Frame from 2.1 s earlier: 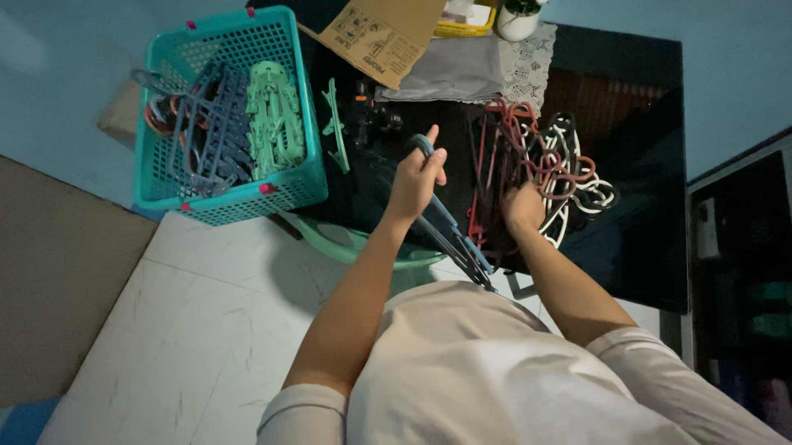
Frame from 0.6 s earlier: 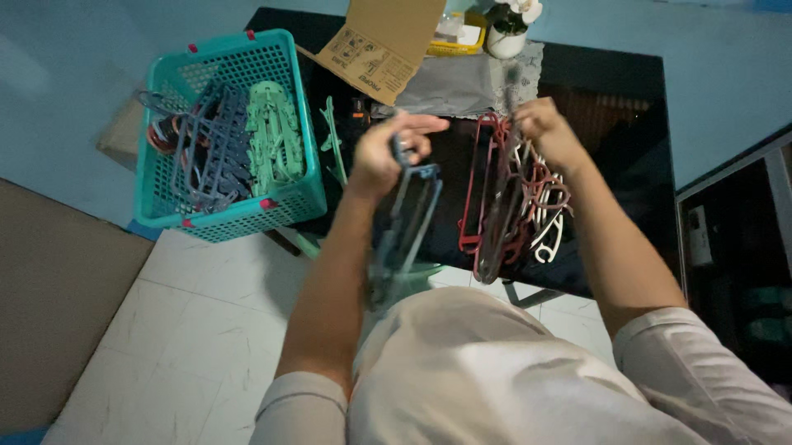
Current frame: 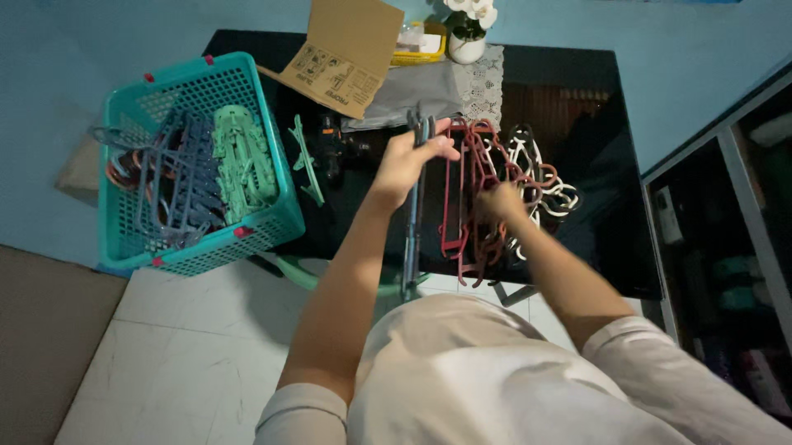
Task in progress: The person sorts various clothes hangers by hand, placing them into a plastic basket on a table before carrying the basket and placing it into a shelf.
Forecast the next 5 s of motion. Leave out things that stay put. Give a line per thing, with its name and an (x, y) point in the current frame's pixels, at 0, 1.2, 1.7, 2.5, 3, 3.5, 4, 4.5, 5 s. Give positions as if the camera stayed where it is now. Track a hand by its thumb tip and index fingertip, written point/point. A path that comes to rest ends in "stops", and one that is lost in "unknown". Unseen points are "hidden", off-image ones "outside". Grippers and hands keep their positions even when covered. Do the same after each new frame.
bunch of blue, red and black hangers: (415, 210) (444, 214) (460, 211) (468, 223) (464, 225) (476, 209) (467, 222) (467, 224) (470, 212)
left hand: (441, 139)/(450, 132) (454, 150)/(449, 133) (471, 158)/(449, 119) (477, 164)/(466, 138) (472, 174)/(458, 133) (477, 163)/(474, 133) (486, 189)/(463, 137) (483, 183)/(462, 140) (475, 161)/(471, 132)
right hand: (478, 193)/(490, 203) (491, 199)/(499, 205) (519, 214)/(527, 213) (511, 198)/(513, 204) (512, 199)/(518, 197) (501, 203)/(494, 194) (494, 213)/(511, 218) (501, 218)/(520, 217) (515, 181)/(515, 190)

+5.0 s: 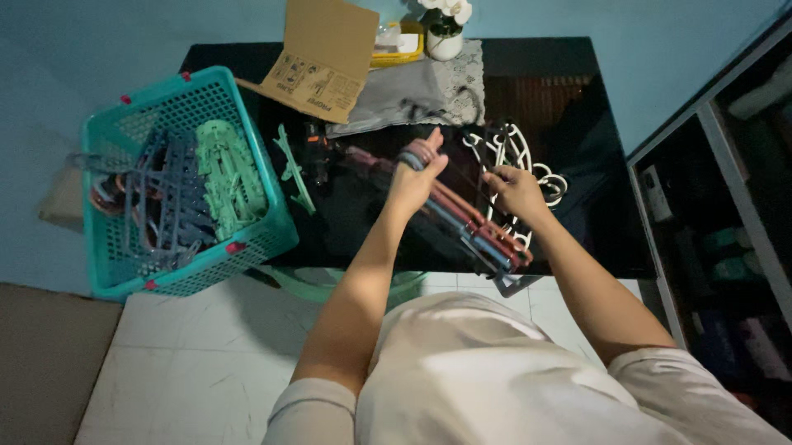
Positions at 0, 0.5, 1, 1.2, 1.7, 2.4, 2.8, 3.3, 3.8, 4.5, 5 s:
bunch of blue, red and black hangers: (445, 210) (449, 213) (443, 232) (444, 231) (438, 227) (288, 222) (190, 251) (125, 179) (114, 176) (143, 183) (125, 198)
left hand: (445, 158)/(439, 129) (449, 168)/(429, 132) (461, 196)/(451, 195) (459, 191)/(431, 147) (449, 182)/(430, 142) (351, 162)/(339, 155) (265, 169)/(255, 167) (82, 187)/(79, 175) (136, 213)/(112, 208) (196, 227)/(176, 216) (223, 198)/(204, 179)
right hand: (488, 175)/(489, 183) (486, 192)/(488, 201) (484, 215)/(498, 215) (493, 206)/(503, 208) (493, 186)/(500, 183) (330, 231)/(340, 184) (266, 229)/(276, 202) (153, 154)/(184, 120) (132, 173)/(156, 135) (179, 173)/(199, 139) (228, 172)/(228, 165)

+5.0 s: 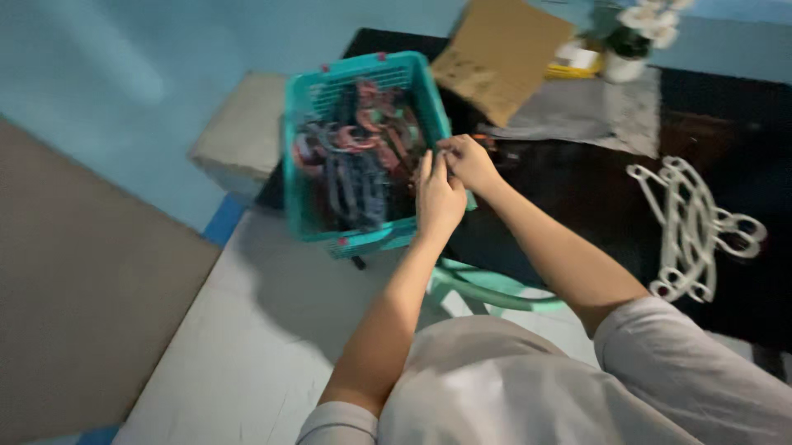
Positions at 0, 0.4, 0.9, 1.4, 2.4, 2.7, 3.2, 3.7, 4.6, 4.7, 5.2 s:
bunch of white hangers: (687, 229) (687, 229) (696, 240) (732, 274) (751, 272) (749, 264) (740, 290) (701, 284) (743, 280) (752, 290) (724, 267)
left hand: (453, 176)/(439, 155) (594, 213)/(589, 186) (662, 270)/(648, 241) (710, 248)/(689, 200) (699, 211)/(693, 199) (694, 209)/(686, 193) (668, 225)/(667, 185) (645, 213)/(638, 182) (700, 220)/(682, 192) (706, 224)/(682, 190) (695, 210)/(688, 188)
right hand: (446, 153)/(444, 146) (626, 208)/(625, 207) (660, 267)/(667, 271) (720, 281)/(713, 278) (676, 256)/(680, 257) (674, 262)/(671, 262) (673, 275)/(682, 273) (704, 260)/(696, 260) (696, 281)/(721, 270) (702, 292)/(721, 282) (702, 265)/(697, 242)

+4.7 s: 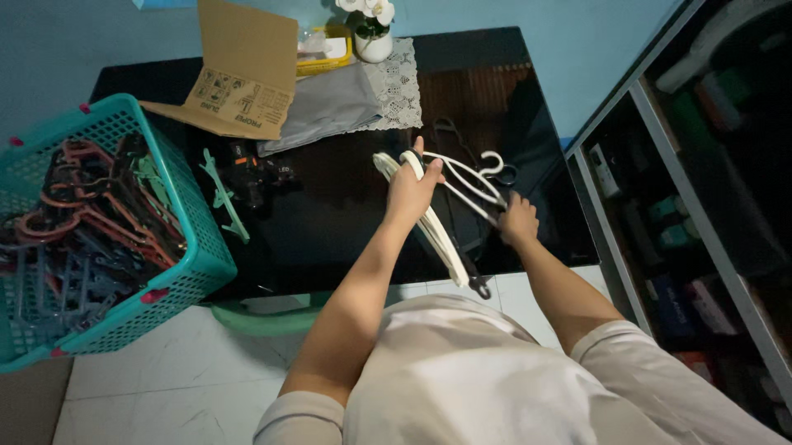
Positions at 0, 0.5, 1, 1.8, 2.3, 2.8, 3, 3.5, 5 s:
bunch of white hangers: (426, 220) (411, 206) (398, 203) (367, 217) (298, 242) (126, 245) (36, 220) (151, 157) (147, 197)
black hanger: (476, 167) (476, 167) (476, 167) (415, 166) hidden hidden hidden hidden hidden
left hand: (438, 160)/(418, 135) (431, 150)/(425, 131) (413, 156)/(411, 149) (390, 156)/(381, 132) (344, 156)/(347, 162) (266, 160)/(258, 163) (229, 143)/(222, 142) (131, 175)/(132, 171) (251, 211)/(231, 184)
right hand: (500, 209)/(512, 195) (465, 193)/(458, 174) (455, 202)/(464, 203) (450, 208)/(442, 191) (372, 218)/(374, 198) (263, 206)/(273, 179) (223, 185)/(217, 155) (192, 131)/(210, 113) (286, 215)/(295, 209)

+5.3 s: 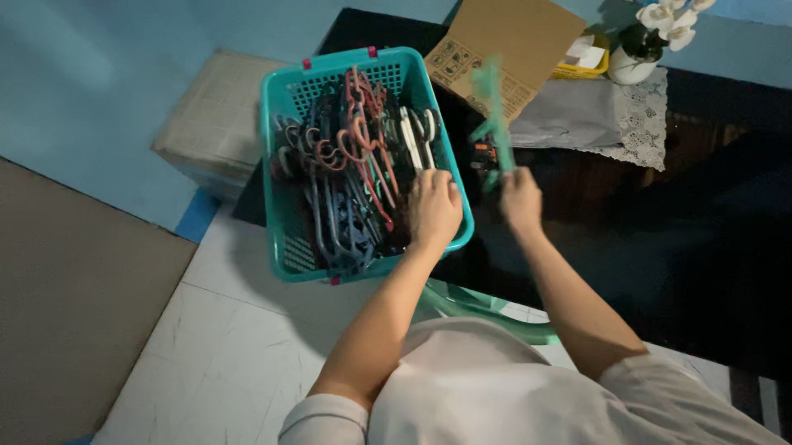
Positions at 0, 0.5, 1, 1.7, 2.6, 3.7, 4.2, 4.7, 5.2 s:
mint green clip hanger: (496, 121) (478, 119) (438, 102) (433, 106) (423, 118) hidden (364, 177) stops
folded brown cardboard: (501, 56) (501, 56) (501, 56) (501, 56) (501, 56) (501, 56) (501, 56) (466, 73) (480, 37)
left hand: (458, 190)/(450, 174) (372, 168)/(331, 151) (358, 149)/(296, 133) (379, 131)/(349, 101) (407, 148)/(415, 133) (433, 172)/(442, 137) (468, 198)/(460, 157) (459, 213)/(449, 176) (477, 201)/(443, 153)
right hand: (504, 175)/(507, 177) (536, 150)/(500, 170) (437, 173)/(450, 169) (437, 172)/(451, 160) (436, 170)/(454, 155) (460, 153)/(459, 151) (479, 130)/(465, 140) (461, 122)/(468, 125) (543, 6)/(559, 2)

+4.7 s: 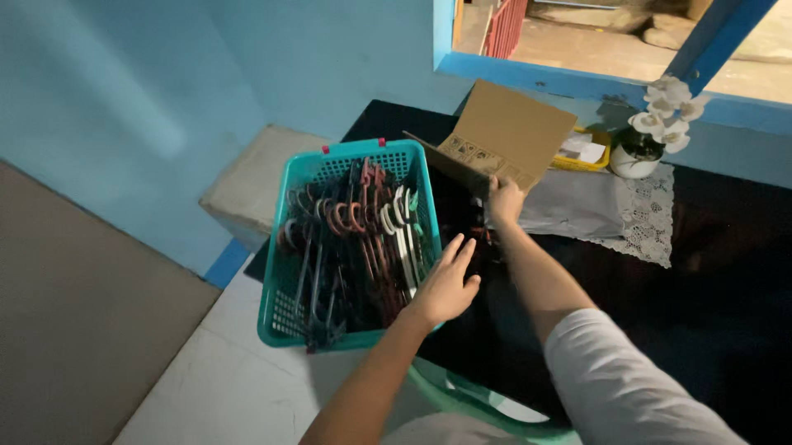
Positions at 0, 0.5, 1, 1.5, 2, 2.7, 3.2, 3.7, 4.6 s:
folded brown cardboard: (501, 138) (519, 110) (494, 113) (180, 134) (154, 176) (235, 156) (273, 189) (273, 168) (273, 178)
left hand: (478, 278)/(472, 237) (499, 268)/(469, 212) (469, 225)/(395, 176) (225, 198)/(217, 187) (212, 245)/(208, 240) (248, 239)/(242, 230) (239, 260)/(229, 241) (260, 234)/(237, 200) (293, 220)/(287, 193)
right hand: (490, 178)/(497, 181) (587, 81)/(604, 78) (664, 131)/(660, 115) (410, 152)/(400, 125) (309, 170)/(296, 148) (363, 170)/(352, 147) (390, 234)/(382, 214) (390, 227)/(388, 210) (409, 231)/(425, 214)

